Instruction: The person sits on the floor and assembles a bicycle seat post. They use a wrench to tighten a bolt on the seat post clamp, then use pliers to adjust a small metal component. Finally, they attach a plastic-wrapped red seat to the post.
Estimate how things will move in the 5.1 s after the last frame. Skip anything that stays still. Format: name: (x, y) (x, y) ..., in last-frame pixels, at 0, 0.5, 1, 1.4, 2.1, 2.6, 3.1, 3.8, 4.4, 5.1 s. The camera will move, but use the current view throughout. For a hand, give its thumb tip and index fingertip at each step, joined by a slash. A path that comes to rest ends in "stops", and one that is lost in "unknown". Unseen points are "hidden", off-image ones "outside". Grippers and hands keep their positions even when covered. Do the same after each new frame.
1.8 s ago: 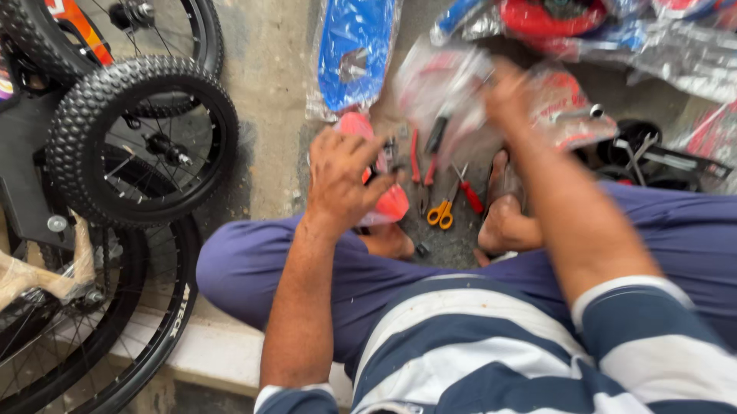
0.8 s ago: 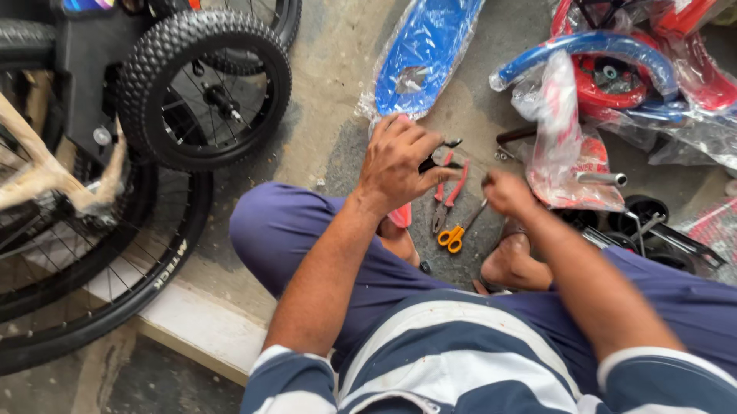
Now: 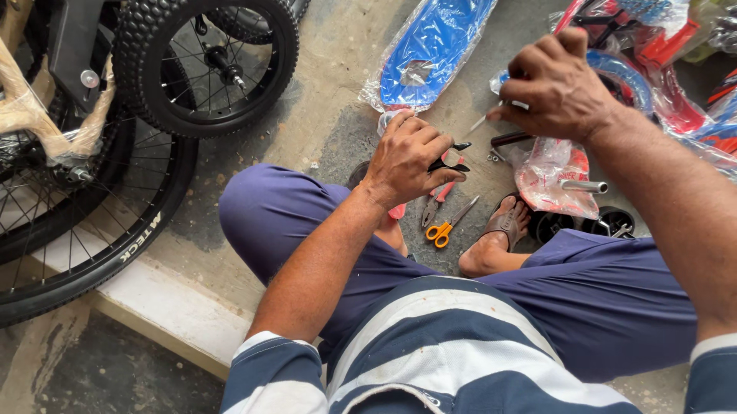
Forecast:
wrapped red backrest with black tube and clamp: (412, 163) (411, 162) (410, 162) (414, 164) (424, 165) (424, 162) (426, 161) (425, 148) (422, 143) (417, 161)
red-handled screwdriver: (495, 112) (488, 110) (495, 117) (522, 154) (507, 198) (504, 193) (493, 207) (448, 218) stops
left hand: (464, 182)/(448, 148) (468, 183)/(452, 145) (467, 178)/(452, 142) (455, 174)/(460, 142) (458, 169)/(467, 150) (451, 174)/(467, 156) (472, 178)/(469, 145) (454, 174)/(457, 140) (463, 164)/(459, 132) (465, 169)/(453, 144)
right hand: (491, 121)/(511, 101) (482, 143)/(498, 107) (475, 142)/(505, 116) (509, 160)/(537, 155) (498, 211)/(500, 195) (501, 207)/(502, 188) (486, 223)/(494, 217) (486, 164)/(490, 159) (472, 139)/(491, 123) (465, 113)/(467, 102)

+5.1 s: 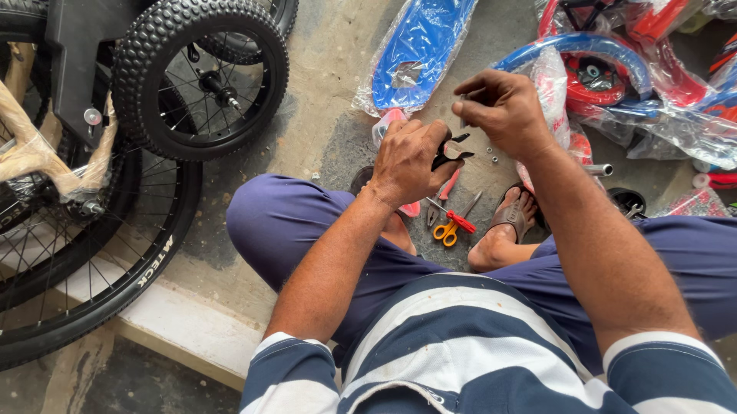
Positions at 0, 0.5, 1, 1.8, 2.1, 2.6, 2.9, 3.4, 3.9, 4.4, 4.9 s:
silver bolt: (463, 113) (459, 134) (458, 132) (459, 137) (459, 136) (457, 138) (458, 137) (459, 137) (459, 138) (456, 130) (456, 133)
left hand: (460, 164)/(444, 140) (457, 159)/(443, 134) (458, 156)/(444, 127) (457, 157)/(441, 133) (457, 158)/(440, 133) (456, 157)/(439, 132) (457, 158)/(439, 134) (454, 157)/(440, 134) (456, 158)/(439, 131) (454, 156)/(440, 127) (454, 157)/(442, 120)
right hand: (454, 108)/(455, 98) (450, 121)/(456, 125) (447, 114)/(459, 120) (448, 117)/(455, 118) (455, 117)/(453, 113) (449, 119)/(450, 115) (455, 118)/(449, 115) (445, 117)/(451, 116) (447, 122)/(453, 118) (462, 142)/(456, 118) (458, 141)/(455, 122)

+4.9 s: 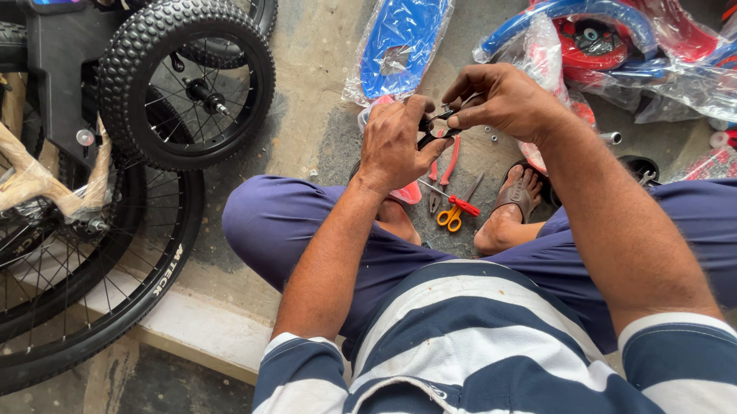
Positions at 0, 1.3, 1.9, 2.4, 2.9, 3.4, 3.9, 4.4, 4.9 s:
wrapped red backrest with black tube and clamp: (400, 147) (404, 141) (418, 148) (413, 143) (410, 152) (411, 162) (411, 176) (411, 179) (410, 183)
silver bolt: (449, 116) (447, 114) (419, 96) (414, 93) (414, 96) (418, 93) (427, 102) (430, 104) (430, 108)
small silver nut: (494, 138) (494, 138) (494, 138) (481, 128) (466, 116) (449, 103) (449, 108) (462, 109) (443, 115)
left hand: (449, 142)/(433, 105) (448, 140)/(443, 96) (426, 116)/(412, 82) (422, 115)/(405, 81) (422, 116)/(407, 85) (415, 115)/(405, 81) (426, 125)/(416, 95) stops
right hand: (452, 125)/(448, 105) (466, 100)/(463, 101) (488, 149)/(494, 144) (488, 141)/(491, 135) (492, 140)/(494, 137) (456, 99)/(455, 91) (454, 109)/(452, 99) (464, 116)/(459, 103) (440, 125)/(446, 115)

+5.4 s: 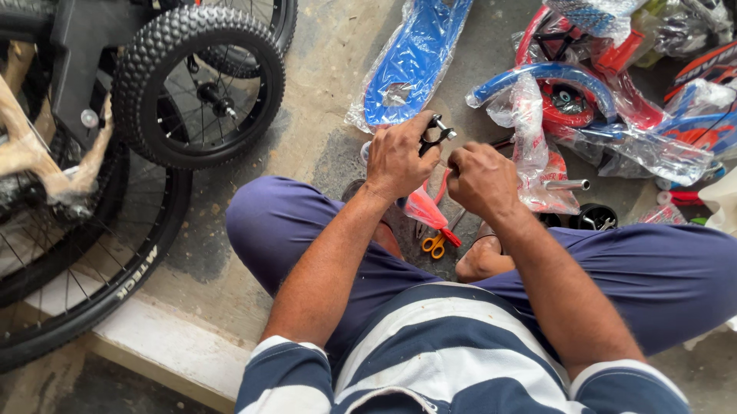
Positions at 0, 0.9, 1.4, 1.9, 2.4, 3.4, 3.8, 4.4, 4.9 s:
wrapped red backrest with black tube and clamp: (416, 193) (432, 187) (433, 190) (425, 190) (415, 161) (444, 211) (455, 235) (399, 195) (401, 188)
silver bolt: (443, 128) (451, 130) (447, 136) (428, 137) (441, 163) (454, 230) (473, 231) (405, 122) (400, 118)
small silver nut: (451, 135) (451, 140) (451, 144) (432, 144) (445, 174) (456, 250) (475, 247) (412, 125) (406, 121)
wrapped red seat with silver post: (548, 184) (548, 184) (548, 184) (530, 188) (529, 194) (525, 231) (515, 224) (418, 141) (413, 134)
left hand: (438, 147)/(434, 122) (447, 153)/(449, 122) (438, 155)/(440, 121) (431, 157)/(424, 129) (442, 179)/(437, 151) (445, 256)/(455, 213) (448, 253)/(473, 205) (408, 132)/(391, 115) (405, 126)/(384, 117)
right hand: (460, 166)/(457, 155) (453, 136)/(453, 154) (454, 132)/(443, 155) (561, 177)/(581, 171) unknown

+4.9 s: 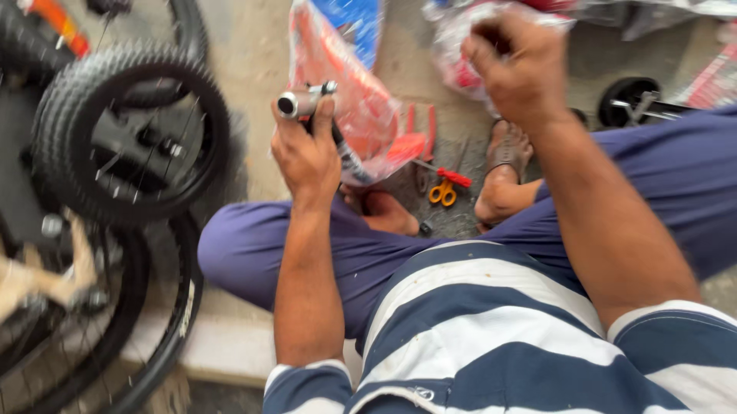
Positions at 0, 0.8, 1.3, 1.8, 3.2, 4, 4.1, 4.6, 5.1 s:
wrapped red backrest with black tube and clamp: (359, 163) (349, 183) (331, 182) (322, 172) (303, 157) (305, 173) (305, 163) (352, 180) (346, 186)
silver bolt: (321, 89) (317, 100) (310, 108) (310, 90) (295, 74) (293, 88) (293, 79) (323, 93) (318, 104)
small silver nut: (330, 87) (321, 101) (316, 108) (314, 92) (297, 74) (295, 90) (296, 81) (328, 94) (323, 105)
wrapped red seat with silver post: (346, 98) (390, 118) (381, 115) (395, 111) (390, 105) (377, 110) (379, 102) (386, 104) (378, 107)
crumpled brown rag: hidden (594, 265) (594, 265) (594, 265) (630, 284) (596, 265) stops
silver wrench: hidden hidden hidden hidden hidden (493, 267) (496, 269) (517, 260) (540, 251)
left hand: (329, 97)/(305, 96) (316, 109)/(296, 105) (313, 115)/(296, 113) (310, 106)/(283, 95) (293, 89)/(269, 80) (290, 103)/(268, 92) (292, 97)/(272, 88) (323, 109)/(313, 108) (318, 119)/(305, 115)
right hand: (478, 51)/(484, 47) (596, 208)/(605, 207) (532, 187)/(536, 186) (515, 231)/(527, 222) (537, 265)/(548, 257) (498, 271)/(496, 259) (506, 272)/(502, 264) (516, 261)/(518, 257) (535, 268)/(536, 252)

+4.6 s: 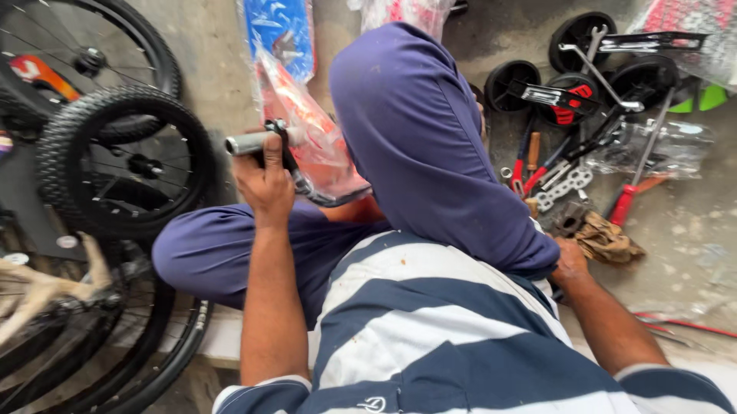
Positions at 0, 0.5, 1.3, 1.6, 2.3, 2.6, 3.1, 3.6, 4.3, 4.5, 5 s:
wrapped red backrest with black tube and clamp: (320, 198) (315, 205) (316, 190) (311, 189) (315, 188) (308, 185) (305, 185) (305, 187) (305, 183) stops
silver bolt: (276, 124) (273, 136) (325, 151) (320, 151) (329, 154) (320, 151) (316, 150) (317, 153) (317, 148) (320, 150) (325, 148)
small silver nut: (281, 124) (278, 135) (330, 148) (325, 150) (335, 154) (326, 150) (323, 151) (325, 154) (324, 149) (328, 151) (332, 148)
silver wrench: (535, 246) (558, 234) (396, 128) (333, 160) (330, 177) (345, 116) (336, 154) (330, 135) (326, 140) (344, 105) (352, 99)
left hand: (276, 140)/(273, 139) (273, 150)/(267, 147) (335, 164)/(317, 151) (334, 167)/(314, 153) (338, 170)/(318, 153) (331, 168)/(311, 153) (330, 165)/(311, 154) (331, 166)/(311, 155) (335, 167)/(311, 152) (341, 168)/(315, 153) (345, 167)/(317, 150)
right hand: (532, 247)/(536, 243) (554, 253)/(554, 235) (394, 131)/(394, 115) (331, 166)/(328, 139) (325, 154)/(322, 144) (337, 107)/(341, 89) (333, 133)/(332, 119) (317, 111)/(318, 96) (322, 128)/(321, 109) (338, 82)/(341, 69) (343, 69)/(347, 55)

